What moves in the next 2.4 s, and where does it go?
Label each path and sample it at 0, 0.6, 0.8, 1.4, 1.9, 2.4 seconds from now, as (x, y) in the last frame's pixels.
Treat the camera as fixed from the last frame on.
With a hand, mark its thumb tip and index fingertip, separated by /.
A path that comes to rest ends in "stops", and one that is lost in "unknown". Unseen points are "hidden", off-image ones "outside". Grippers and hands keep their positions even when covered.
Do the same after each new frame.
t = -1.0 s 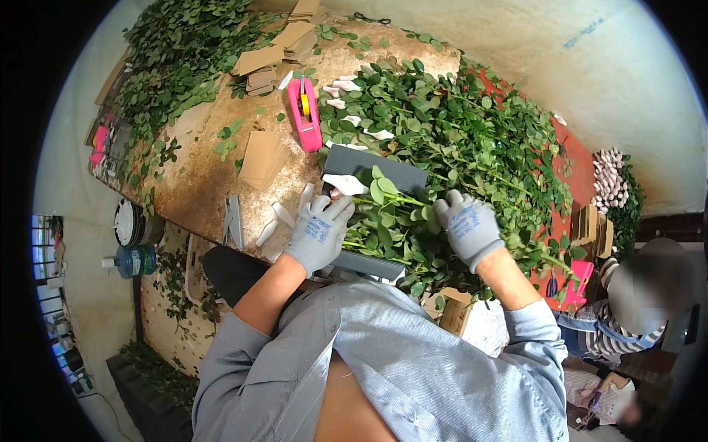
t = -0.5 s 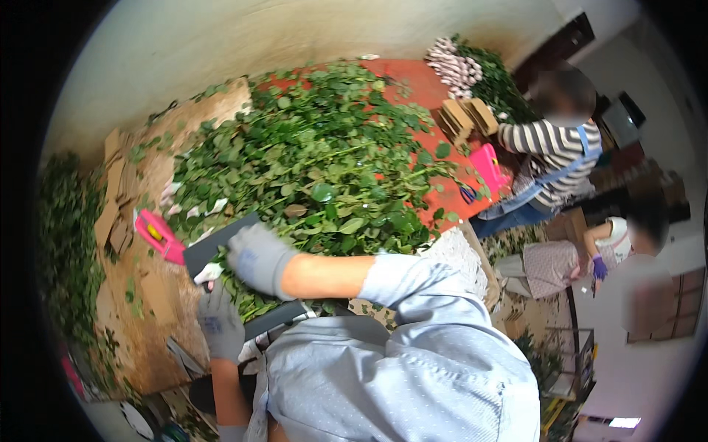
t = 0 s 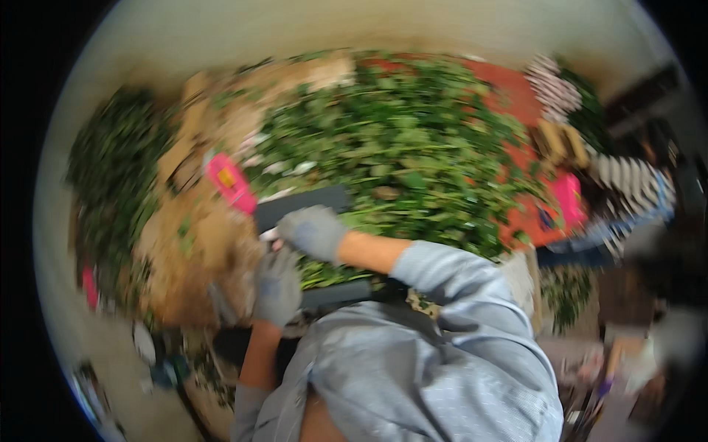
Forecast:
pink rose with leafy stem: (310, 238) (321, 227) (321, 228) (317, 234) stops
white mesh rosebud sleeve: (271, 235) (290, 231) (290, 233) (250, 258) (260, 265) (260, 265)
left hand: (295, 273)/(294, 255) (276, 242)/(274, 238) (270, 245)/(270, 242) (284, 255)/(274, 246) (294, 243)/(288, 234) (291, 240)/(290, 243)
right hand: (284, 239)/(290, 238) (309, 228)/(300, 216) (310, 225)/(306, 218) (306, 230)/(299, 217) (298, 230)/(296, 222) (297, 236)/(292, 228)

